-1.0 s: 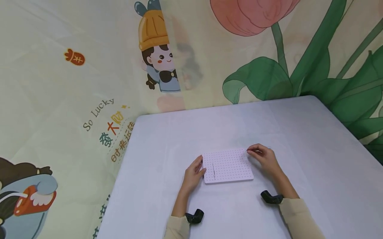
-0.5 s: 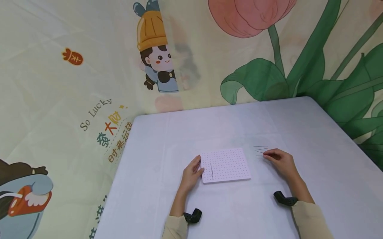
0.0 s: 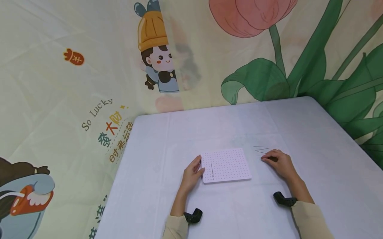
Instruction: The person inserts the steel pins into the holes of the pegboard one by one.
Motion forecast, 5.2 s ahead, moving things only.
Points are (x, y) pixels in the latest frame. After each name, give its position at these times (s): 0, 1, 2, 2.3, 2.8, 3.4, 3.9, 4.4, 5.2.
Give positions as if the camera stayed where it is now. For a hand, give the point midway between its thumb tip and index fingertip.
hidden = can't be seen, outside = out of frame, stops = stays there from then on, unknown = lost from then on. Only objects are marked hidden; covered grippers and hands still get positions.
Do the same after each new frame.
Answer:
steel pin: (262, 159) (257, 154) (210, 162) stops
right hand: (262, 159) (257, 154) (210, 159) (210, 160) (209, 161) (209, 163) (210, 162) (249, 153) (263, 156)

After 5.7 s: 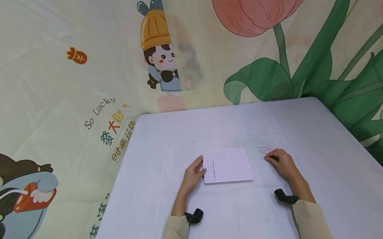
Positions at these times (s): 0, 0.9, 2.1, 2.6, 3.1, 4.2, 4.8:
steel pin: (265, 158) (231, 156) (213, 162) stops
right hand: (266, 158) (230, 153) (211, 161) (212, 162) (223, 155) (265, 153) (265, 154)

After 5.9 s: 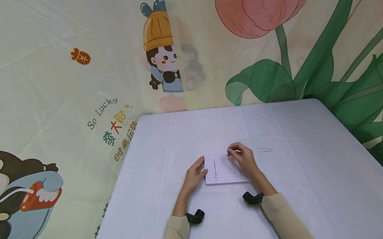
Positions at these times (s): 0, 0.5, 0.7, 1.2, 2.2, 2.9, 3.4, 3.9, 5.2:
steel pin: (228, 153) (214, 159) stops
right hand: (228, 151) (213, 157) (214, 157) (214, 157) (211, 160) (228, 151) (263, 149) stops

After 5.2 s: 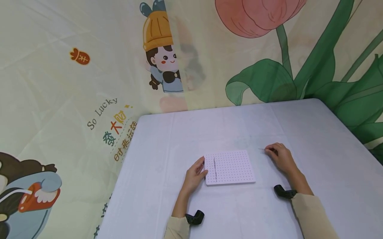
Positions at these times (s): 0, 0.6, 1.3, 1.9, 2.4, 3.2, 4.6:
steel pin: (266, 151) (233, 150) (214, 158) stops
right hand: (265, 150) (234, 147) (214, 155) (211, 157) (212, 158) (234, 147) (262, 148)

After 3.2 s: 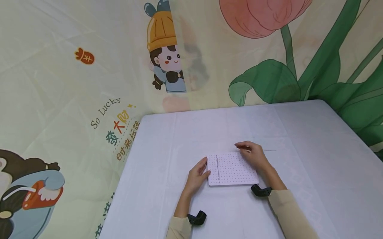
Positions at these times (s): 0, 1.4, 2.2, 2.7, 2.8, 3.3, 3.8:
steel pin: (269, 150) (266, 150) (245, 149) (216, 158) stops
right hand: (237, 148) (266, 149) (245, 147) (218, 153) (216, 153) (215, 155) (214, 156)

